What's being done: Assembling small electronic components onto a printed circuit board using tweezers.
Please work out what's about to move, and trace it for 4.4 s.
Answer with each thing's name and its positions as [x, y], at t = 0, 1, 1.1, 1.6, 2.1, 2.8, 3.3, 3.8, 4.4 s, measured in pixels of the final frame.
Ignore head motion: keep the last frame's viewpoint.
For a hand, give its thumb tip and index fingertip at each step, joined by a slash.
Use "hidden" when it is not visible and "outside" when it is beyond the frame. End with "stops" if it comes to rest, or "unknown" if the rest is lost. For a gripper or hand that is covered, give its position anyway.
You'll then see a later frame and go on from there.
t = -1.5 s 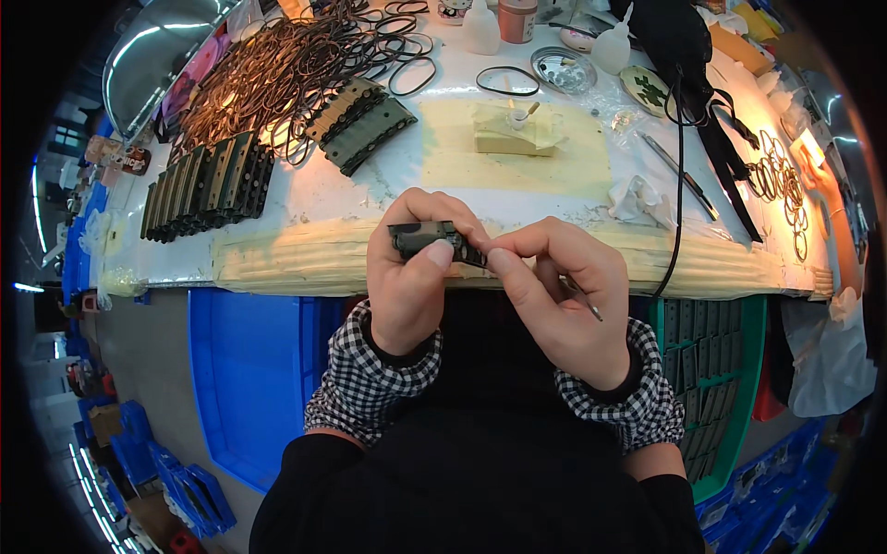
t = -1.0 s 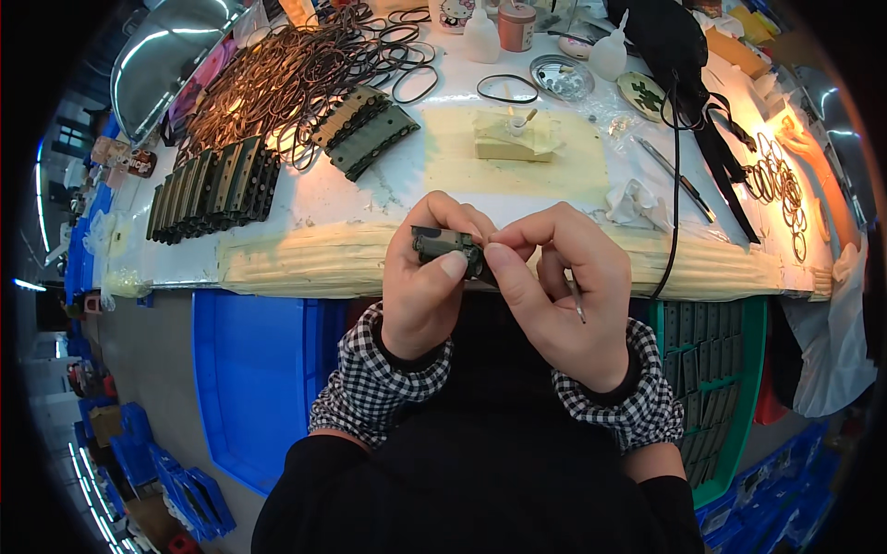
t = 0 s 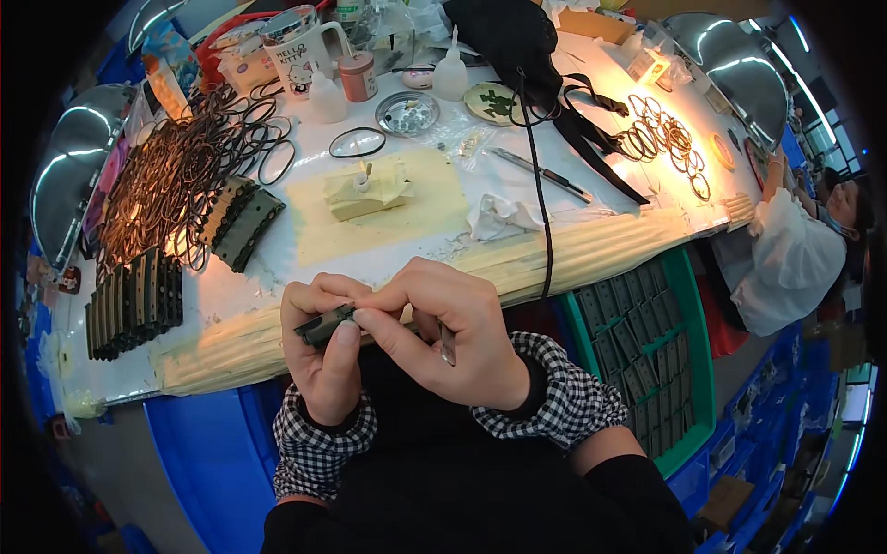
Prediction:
camouflage model tank chassis: [327, 327] [353, 325] [355, 325] [351, 325] [350, 321] [359, 330] stops
metal tweezers: [448, 343] [463, 330] [462, 330] [460, 330] [454, 376] [423, 329] [421, 334] stops
left hand: [346, 328]/[335, 305] [303, 299]/[329, 299] [307, 298]/[332, 297] [299, 298]/[326, 295] [300, 298]/[330, 288] [304, 301]/[333, 296] [303, 302]/[334, 294] [312, 306]/[341, 300] [314, 308]/[340, 307]
right hand: [370, 321]/[378, 314] [380, 301]/[382, 298] [383, 301]/[381, 298] [384, 301]/[384, 295] [381, 326]/[379, 297] [379, 343]/[378, 305] [381, 346]/[371, 310] [388, 351]/[375, 318] [387, 348]/[377, 315]

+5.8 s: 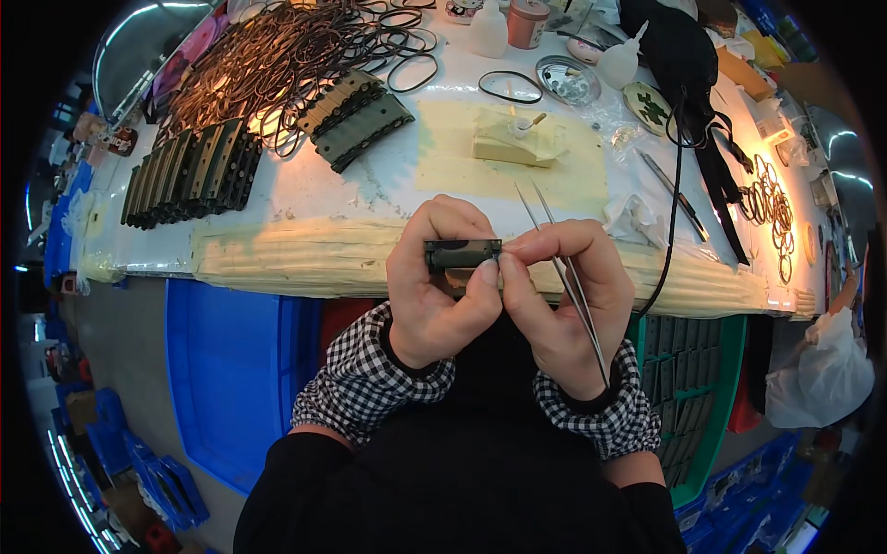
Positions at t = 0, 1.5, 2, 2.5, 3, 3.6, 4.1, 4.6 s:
camouflage model tank chassis: [462, 256] [475, 232] [475, 232] [475, 236] [475, 236] [475, 234] [457, 201] [464, 212]
metal tweezers: [570, 281] [569, 168] [585, 167] [573, 166] [575, 167] [580, 168] [607, 173] [588, 181]
thin glue applicator needle: [535, 122] [498, 162] [532, 123] [504, 162] [502, 163] [506, 163] [543, 119] [514, 178]
left hand: [493, 270]/[478, 242] [444, 179]/[462, 187] [443, 179]/[457, 191] [440, 182]/[464, 187] [438, 183]/[464, 188] [439, 183]/[468, 187] [446, 183]/[460, 148] [469, 224]/[481, 174]
right hand: [503, 264]/[522, 251] [530, 138]/[516, 143] [552, 116]/[558, 111] [536, 135]/[525, 142] [534, 136]/[523, 143] [541, 137]/[531, 140] [559, 124]/[572, 116] [545, 152]/[542, 151]

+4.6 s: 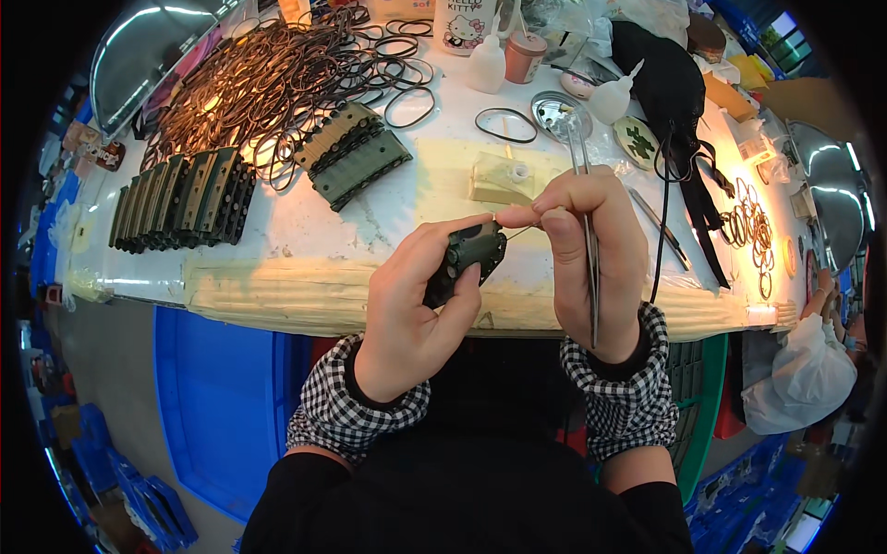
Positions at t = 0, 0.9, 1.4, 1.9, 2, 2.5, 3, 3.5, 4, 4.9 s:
camouflage model tank chassis: [467, 259] [454, 256] [457, 291] [448, 310] [449, 312] [446, 318] [452, 327] [454, 334] [461, 339] [460, 328]
metal tweezers: [588, 235] [560, 200] [539, 267] [527, 297] [529, 298] [533, 305] [567, 318] [581, 307] [581, 322] [550, 349]
thin glue applicator needle: [520, 231] [527, 165] [522, 156] stops
left hand: [472, 270]/[484, 222] [456, 269]/[459, 216] [412, 251]/[468, 229] [416, 256]/[449, 259] [417, 257]/[450, 260] [412, 269]/[447, 266] [421, 270]/[457, 282] [431, 280]/[469, 290] [437, 280]/[480, 287] [423, 275]/[460, 280]
right hand: [550, 208]/[545, 204] [535, 156]/[541, 146] [494, 256]/[495, 229] [476, 294]/[479, 264] [477, 296]/[480, 267] [474, 309]/[483, 272] [505, 317]/[501, 287] [507, 318]/[506, 295] [510, 333]/[512, 307] [488, 331]/[498, 309]

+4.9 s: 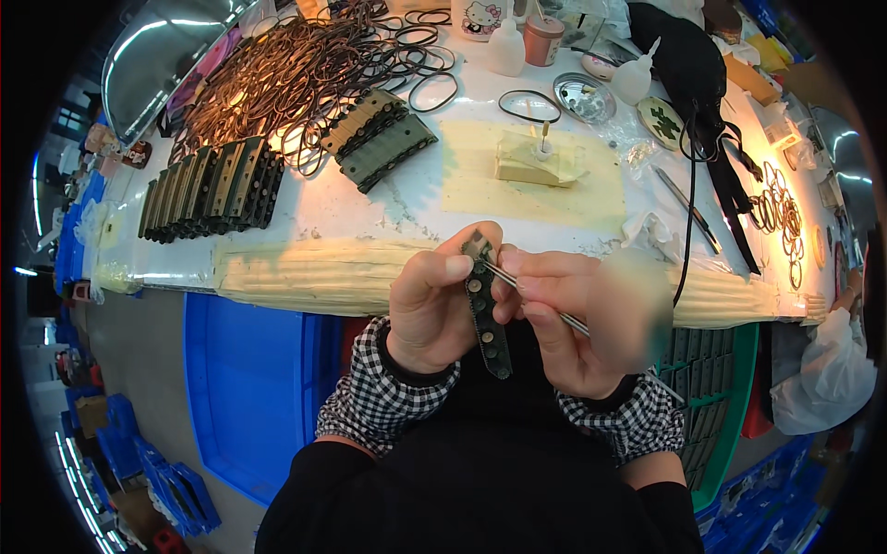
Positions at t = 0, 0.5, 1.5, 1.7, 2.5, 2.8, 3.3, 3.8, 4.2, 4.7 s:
camouflage model tank chassis: [485, 303] [454, 291] [347, 254] [347, 254] [342, 270] [398, 332] [430, 319] [434, 326] [450, 354] [464, 355]
metal tweezers: [575, 324] [615, 286] [270, 120] [255, 117] [438, 66] [547, 141] [592, 385] [556, 373] [570, 384] [622, 295]
black rubber track loop: hidden hidden hidden hidden [377, 196] [444, 258] [480, 262] [496, 272] [505, 287] [507, 275]
left hand: [447, 250]/[485, 256] [430, 257]/[455, 250] [321, 246]/[350, 233] [319, 246]/[347, 234] [292, 254]/[316, 235] [361, 311]/[392, 290] [455, 342]/[441, 314] [465, 361]/[447, 319] [479, 373]/[460, 345] [423, 324]/[452, 310]
right hand: [512, 305]/[522, 283] [579, 272]/[546, 254] [247, 101]/[250, 101] [270, 99]/[275, 98] [371, 173]/[386, 152] [459, 211]/[470, 194] [560, 300]/[530, 282] [557, 308]/[534, 276] [556, 307]/[557, 289] [546, 287]/[531, 294]

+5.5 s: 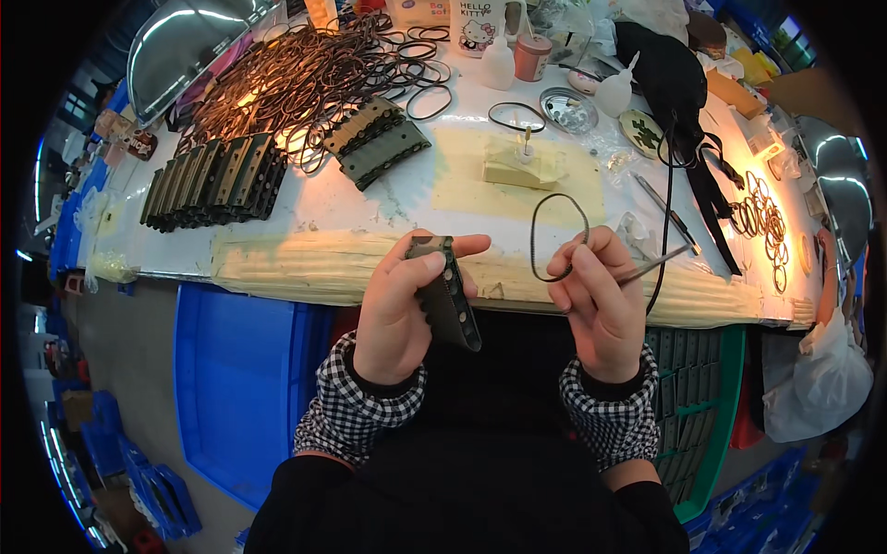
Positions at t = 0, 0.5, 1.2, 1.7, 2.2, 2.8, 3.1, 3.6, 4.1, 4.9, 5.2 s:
camouflage model tank chassis: [445, 292] [452, 260] [481, 264] [478, 257] [467, 238] [463, 237] [466, 237] [459, 235] [455, 234] [448, 241] [471, 278]
metal tweezers: [647, 267] [624, 293] [575, 276] [582, 253] [520, 272] [553, 198] [541, 195] [519, 208] [507, 238] [488, 305] [573, 278]
black rubber track loop: [559, 237] [530, 240] [488, 229] [493, 224] [501, 217] [486, 211] [487, 208] [478, 200] [478, 196] [474, 201] [483, 255]
left hand: [434, 256]/[450, 241] [458, 275]/[453, 207] [503, 289]/[472, 206] [501, 281]/[457, 197] [489, 266]/[447, 186] [484, 256]/[443, 182] [490, 257]/[446, 183] [485, 253]/[435, 183] [477, 254]/[430, 183] [451, 253]/[434, 188] [454, 289]/[479, 224]
right hand: [583, 250]/[573, 256] [549, 267]/[543, 254] [504, 257]/[503, 253] [515, 236]/[514, 238] [492, 263]/[499, 254] [511, 213]/[519, 230] [503, 206]/[510, 220] [490, 211]/[501, 224] [479, 244]/[492, 232] [475, 249]/[491, 244] [517, 225]/[513, 190]

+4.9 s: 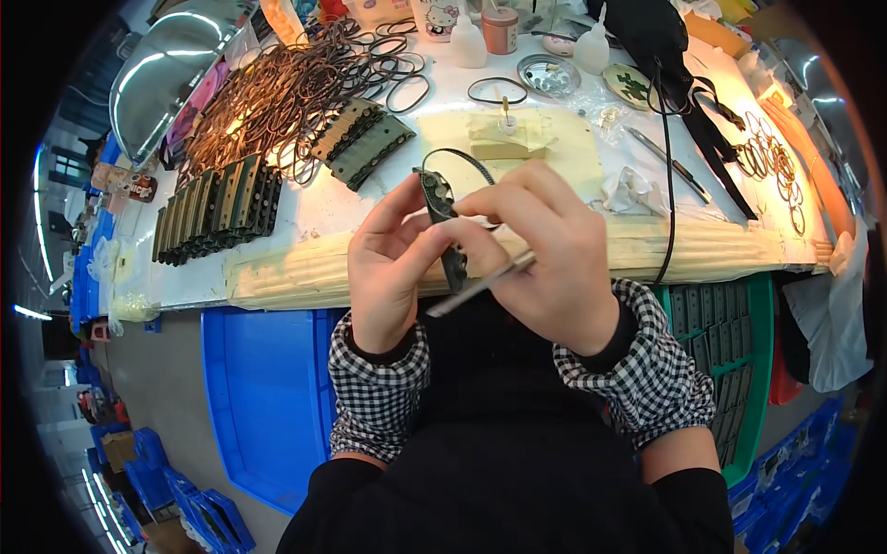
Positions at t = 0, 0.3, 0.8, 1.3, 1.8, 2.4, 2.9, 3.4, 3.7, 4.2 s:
camouflage model tank chassis: [443, 224] [469, 258] [473, 266] [489, 242] [482, 252] [492, 233] [479, 255] [476, 264] [474, 241] [479, 249]
metal tweezers: [485, 281] [569, 241] [567, 260] [569, 277] [554, 298] [544, 311] [635, 264] [576, 318] [505, 339] [514, 344]
black rubber track loop: [459, 180] [478, 233] [495, 259] [500, 261] [501, 266] [501, 269] [518, 248] [503, 233] [495, 228] [497, 243]
left hand: [446, 236]/[422, 175] [451, 270]/[470, 203] [453, 244]/[486, 212] [488, 250]/[502, 212] [491, 264]/[502, 217] [483, 244]/[494, 209] [490, 248]/[487, 199] [473, 233]/[475, 196] [467, 226]/[463, 191] [481, 229]/[478, 198]
right hand: [463, 227]/[478, 219] [501, 195]/[491, 161] [503, 225]/[498, 205] [511, 225]/[510, 212] [507, 229]/[504, 217] [505, 235]/[506, 224] [535, 216]/[538, 194] [505, 242]/[515, 213] [482, 282]/[495, 272] [490, 277]/[497, 264]

